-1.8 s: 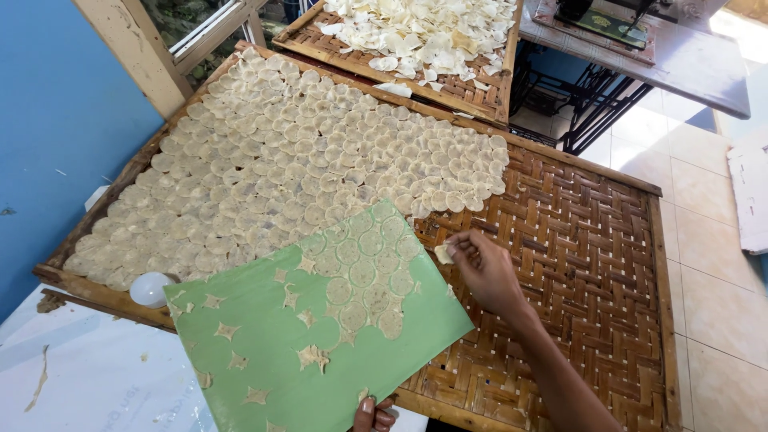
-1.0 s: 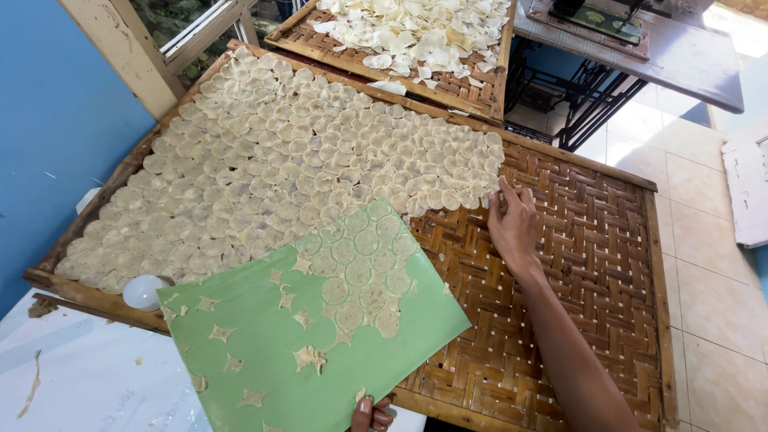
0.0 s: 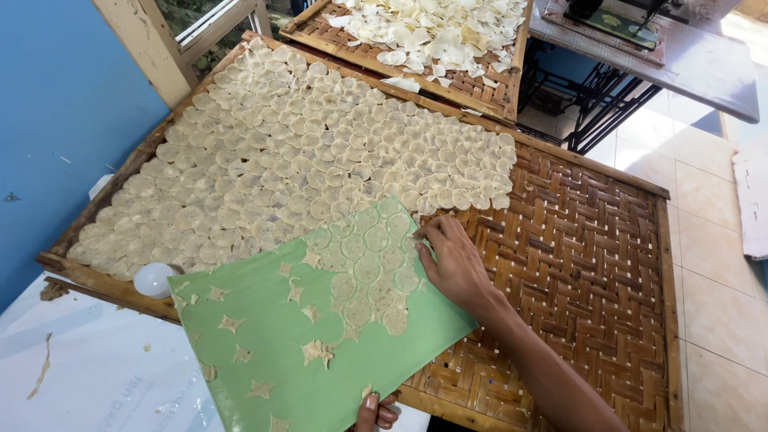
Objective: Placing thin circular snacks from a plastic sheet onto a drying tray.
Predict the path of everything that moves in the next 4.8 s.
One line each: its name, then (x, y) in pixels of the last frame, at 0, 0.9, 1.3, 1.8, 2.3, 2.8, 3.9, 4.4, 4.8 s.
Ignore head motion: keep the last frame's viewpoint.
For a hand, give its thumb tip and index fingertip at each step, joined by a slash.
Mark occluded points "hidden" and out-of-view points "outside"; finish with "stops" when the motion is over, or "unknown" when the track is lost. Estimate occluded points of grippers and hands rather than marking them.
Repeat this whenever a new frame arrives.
green plastic sheet: (318, 323) (318, 319) (317, 318) (317, 318) (323, 320) (320, 323) (311, 338) (359, 370) (387, 389)
thin round beige snack: (413, 242) (482, 219) (498, 209) stops
thin round beige snack: (398, 224) (399, 220) (400, 219) (399, 217) (403, 220) (402, 222) (478, 239) (475, 354) (468, 357)
thin round beige snack: (342, 286) (343, 282) (343, 282) (342, 280) (346, 281) (345, 285) (339, 294) (377, 331) (400, 352)
left hand: (371, 398)/(383, 393) (373, 395)/(385, 381) (371, 394)/(382, 386) (371, 392)/(384, 391) (375, 392)/(388, 392) (373, 396)/(388, 398) (355, 415)/(362, 401) unknown
right hand: (418, 245)/(419, 238) (492, 218)/(494, 218) (508, 210)/(510, 199) (439, 247)/(435, 232) (406, 246)/(411, 234) (405, 225)/(410, 217) (487, 242)/(486, 232) (491, 353)/(483, 341) (486, 357)/(478, 341)

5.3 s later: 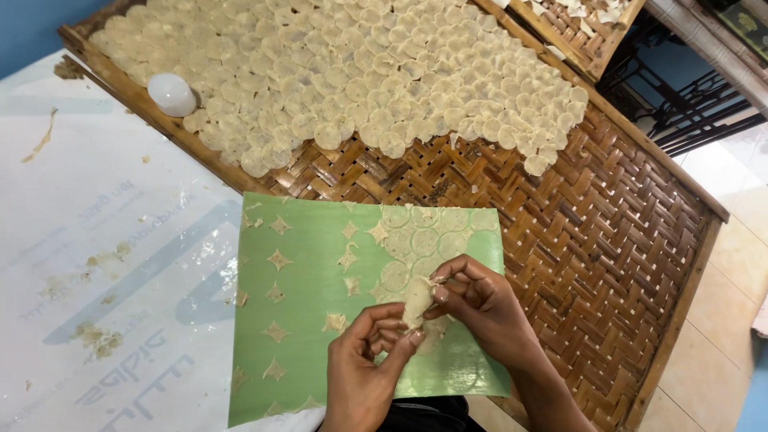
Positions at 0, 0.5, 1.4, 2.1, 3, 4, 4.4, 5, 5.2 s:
green plastic sheet: (367, 301) (367, 301) (369, 310) (369, 305) (369, 304) (373, 309) (381, 303) (393, 277) (394, 271)
thin round beige snack: (416, 300) (390, 283) (394, 281) (491, 177) (518, 165) stops
thin round beige snack: (395, 276) hidden hidden (391, 281) (393, 281) (385, 299) (398, 289) (410, 257) (412, 253)
left hand: (419, 342)/(408, 309) (365, 321)/(366, 305) (316, 344)/(320, 328) (324, 331)/(328, 319) (328, 332)/(329, 323) (250, 349)/(219, 324) (260, 341)/(270, 328) (270, 291)/(282, 289) (272, 282)/(283, 279)
right hand: (437, 295)/(434, 285) (409, 283)/(409, 272) (409, 286)/(408, 272) (503, 177)/(505, 173) (531, 164)/(534, 158) (400, 290)/(387, 269) (405, 282)/(408, 275) (412, 248)/(414, 242) (417, 246)/(412, 227)

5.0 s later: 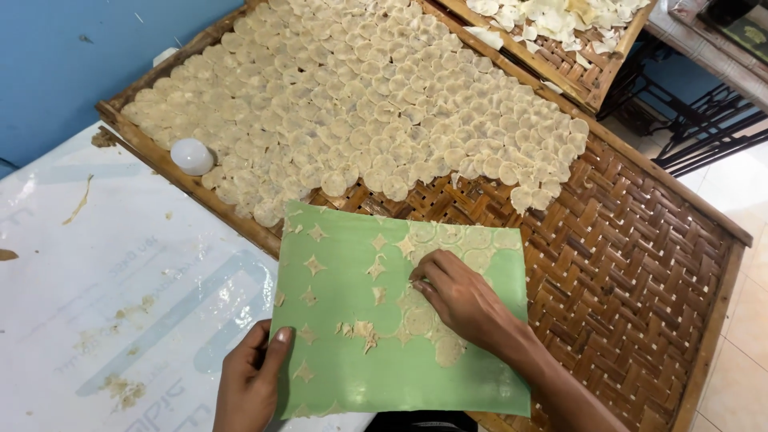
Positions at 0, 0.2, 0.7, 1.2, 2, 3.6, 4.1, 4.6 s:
thin round beige snack: (416, 295) (419, 289) (427, 283) (485, 213) (522, 195) (526, 197) (528, 206) (528, 206)
left hand: (284, 336)/(296, 332) (286, 327)/(297, 323) (288, 330)/(298, 322) (291, 331)/(298, 322) (291, 331)/(297, 323) (290, 330)/(297, 322) (300, 330)/(307, 325) (285, 331)/(297, 320)
right hand: (417, 286)/(419, 280) (421, 284)/(416, 266) (432, 283)/(432, 281) (493, 217)/(494, 208) (526, 190)/(539, 171) (529, 188)/(543, 165) unknown

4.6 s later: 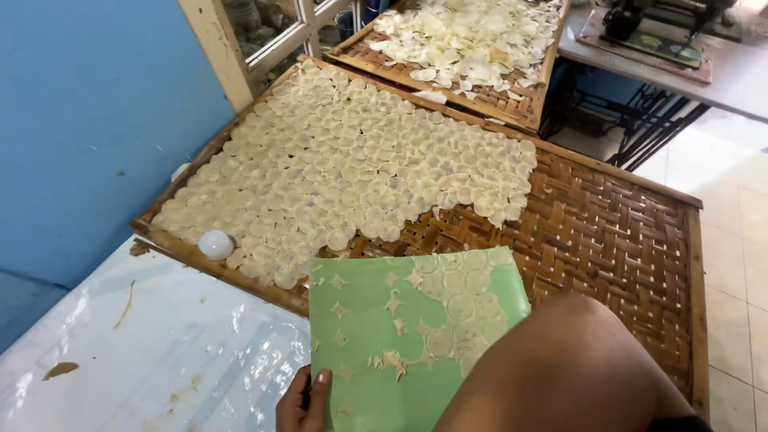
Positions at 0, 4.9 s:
right hand: outside/(139, 407) (507, 199)/(495, 185)

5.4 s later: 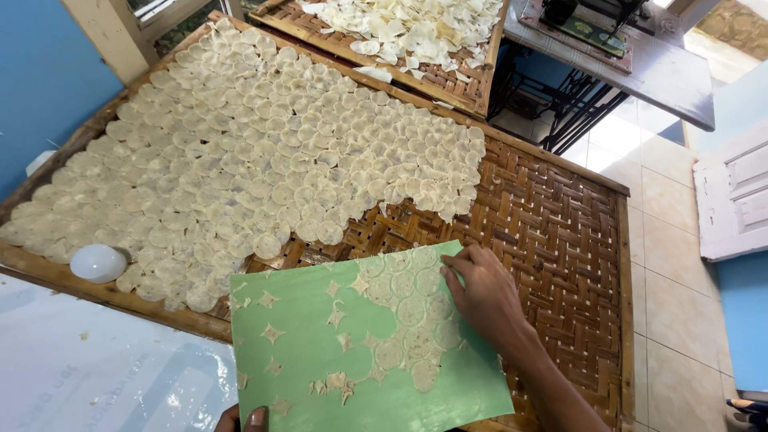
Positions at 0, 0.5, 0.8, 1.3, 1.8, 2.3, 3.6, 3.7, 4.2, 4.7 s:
thin round beige snack: hidden hidden hidden (427, 280) (427, 281) (427, 284) (424, 286) (424, 286) (409, 220) (410, 209)
right hand: (448, 270)/(445, 263) (435, 273)/(441, 259) (377, 308)/(360, 304) (368, 318)/(371, 308) (338, 322)/(336, 317) (349, 313)/(344, 307) (432, 289)/(439, 284) (431, 289)/(436, 282) (415, 216)/(418, 209) (413, 204)/(415, 195)

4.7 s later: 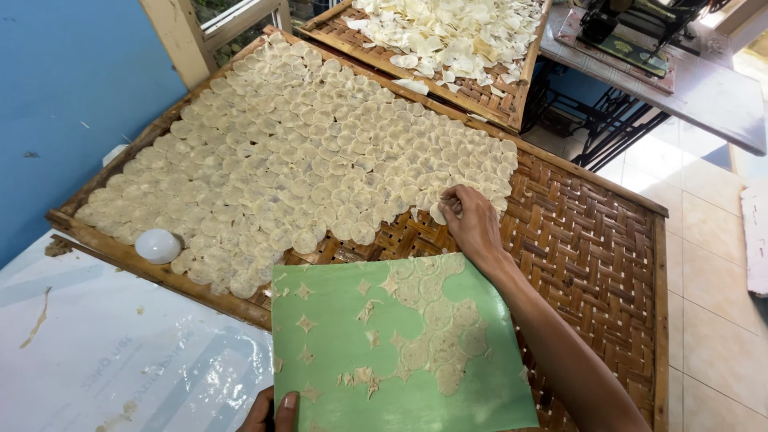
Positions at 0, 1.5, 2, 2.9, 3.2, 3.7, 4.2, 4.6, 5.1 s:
thin round beige snack: (452, 263) (428, 242) (424, 216) stops
right hand: (443, 208)/(446, 199) (433, 234)/(433, 231) (431, 213)/(430, 202) (438, 234)/(432, 222) (441, 241)/(431, 220) (378, 309)/(373, 309) (373, 318)/(364, 310) (425, 293)/(427, 277) (432, 290)/(438, 285)

